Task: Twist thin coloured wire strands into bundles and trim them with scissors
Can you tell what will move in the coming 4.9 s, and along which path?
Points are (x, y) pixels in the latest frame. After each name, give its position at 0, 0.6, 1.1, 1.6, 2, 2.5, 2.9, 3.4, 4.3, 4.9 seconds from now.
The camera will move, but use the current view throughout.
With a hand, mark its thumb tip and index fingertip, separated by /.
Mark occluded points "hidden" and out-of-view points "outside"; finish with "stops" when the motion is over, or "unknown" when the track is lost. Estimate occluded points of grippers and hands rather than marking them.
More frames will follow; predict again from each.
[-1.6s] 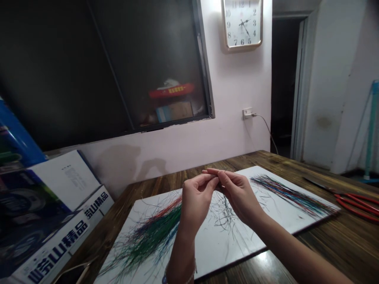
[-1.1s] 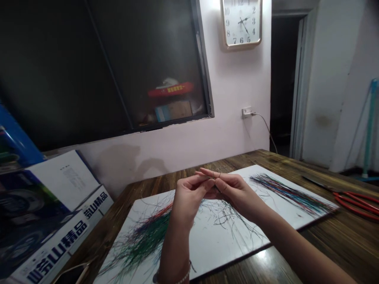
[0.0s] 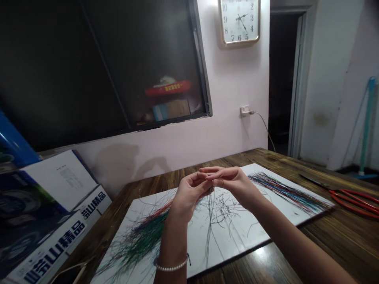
bundle of green wire strands: (211, 192) (211, 185) (212, 175) (217, 176) (217, 176) (211, 173) (210, 173) (210, 174) (217, 177) (218, 177)
left hand: (216, 181)/(212, 181) (220, 184)/(218, 189) (214, 178)/(215, 181) (216, 181)/(218, 186) (217, 180)/(217, 183) (211, 176)/(213, 178) (211, 177)/(212, 177) (211, 177)/(213, 176) (217, 180)/(220, 180) (217, 182)/(220, 182)
right hand: (212, 185)/(209, 180) (215, 185)/(213, 183) (216, 177)/(217, 169) (221, 176)/(223, 178) (219, 177)/(221, 178) (217, 183)/(212, 159) (220, 184)/(215, 158) (221, 177)/(215, 160) (218, 176)/(218, 159) (220, 179)/(218, 161)

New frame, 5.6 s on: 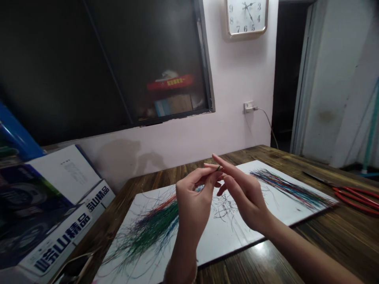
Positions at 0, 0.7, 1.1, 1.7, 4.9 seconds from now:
bundle of green wire strands: (219, 170) (218, 174) (220, 185) (225, 176) (238, 193)
left hand: (219, 174)/(222, 170) (222, 176)/(224, 175) (222, 183)/(217, 193) (226, 177)/(225, 187) (233, 198)/(246, 205)
right hand: (224, 180)/(217, 154) (220, 186)/(215, 162) (222, 191)/(215, 180) (227, 173)/(228, 175) (255, 237)/(320, 237)

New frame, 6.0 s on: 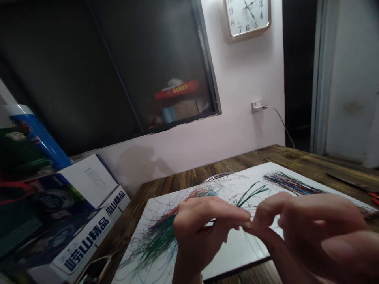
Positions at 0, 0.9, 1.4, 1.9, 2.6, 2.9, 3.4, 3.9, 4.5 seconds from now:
bundle of green wire strands: (246, 202) (243, 204) (246, 204) (249, 205) (239, 187) (237, 186) (242, 184) (241, 193) (216, 178)
left hand: (245, 213)/(255, 222) (245, 219)/(253, 221) (248, 218)/(257, 221) (246, 214)/(247, 221) (232, 196)/(235, 201) (231, 188)/(232, 190) (247, 184)/(236, 192) (249, 202)/(242, 207) (221, 174)/(219, 178)

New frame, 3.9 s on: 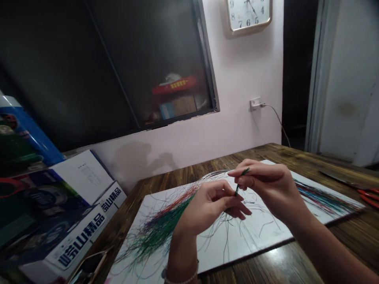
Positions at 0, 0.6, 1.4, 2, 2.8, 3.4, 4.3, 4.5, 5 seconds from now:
bundle of green wire strands: (237, 190) (212, 175) (203, 173) (205, 174) (187, 179) (180, 183) (157, 189) (153, 191) (149, 197)
left hand: (244, 199)/(237, 204) (218, 171)/(216, 175) (205, 170)/(206, 173) (203, 168)/(205, 171) (181, 167)/(181, 171) (169, 172)/(172, 173) (142, 179)/(139, 181) (139, 177)/(133, 181) (134, 179)/(126, 184)
right hand: (237, 179)/(234, 178) (215, 184)/(206, 185) (219, 187)/(214, 191) (222, 185)/(214, 187) (207, 196)/(205, 208) (211, 204)/(204, 214) (212, 217)/(198, 228) (207, 213)/(202, 227) (200, 222)/(202, 236)

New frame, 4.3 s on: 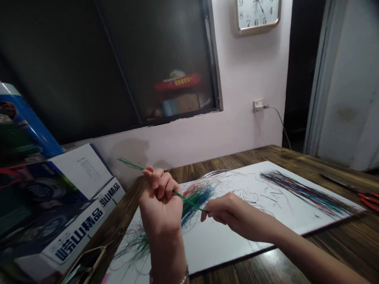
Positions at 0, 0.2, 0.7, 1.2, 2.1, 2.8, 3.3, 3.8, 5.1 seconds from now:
bundle of green wire strands: (163, 184) (159, 185) (156, 191) (150, 194) (122, 208) (152, 185) (168, 178) (192, 159) (183, 161)
single thin wire strand: hidden hidden hidden hidden hidden hidden (215, 241) (215, 241) (233, 220)
left hand: (148, 173)/(146, 174) (145, 171)/(140, 174) (140, 172)/(132, 177) (129, 176)/(118, 182) (93, 192)/(84, 198) (144, 171)/(142, 178) (158, 164)/(162, 168) (198, 172)/(203, 163) (182, 168)/(184, 169)
right hand: (218, 214)/(204, 224) (213, 209)/(208, 223) (207, 218)/(209, 232) (209, 212)/(207, 228) unknown

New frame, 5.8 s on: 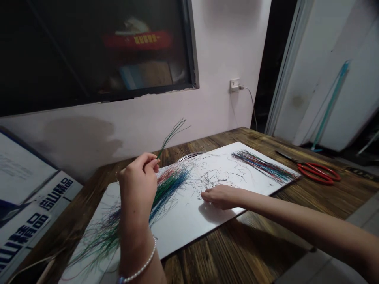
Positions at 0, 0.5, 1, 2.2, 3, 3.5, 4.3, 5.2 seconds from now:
bundle of green wire strands: (160, 154) (163, 151) (202, 146) (221, 144) (230, 151) (234, 143) (240, 148) (240, 147)
single thin wire strand: (203, 197) (211, 194) hidden hidden hidden hidden hidden hidden
left hand: (155, 162)/(160, 165) (160, 158)/(164, 160) (183, 161)/(192, 164) (199, 163)/(204, 151) (191, 159)/(203, 157) (194, 160)/(205, 158) (206, 164)/(198, 165) (210, 171)/(200, 168)
right hand: (215, 203)/(208, 205) (203, 173)/(208, 165) (190, 159)/(194, 151) (205, 155)/(204, 148) (207, 158)/(205, 157) (206, 160)/(208, 156) (211, 162)/(207, 167) (215, 160)/(209, 172)

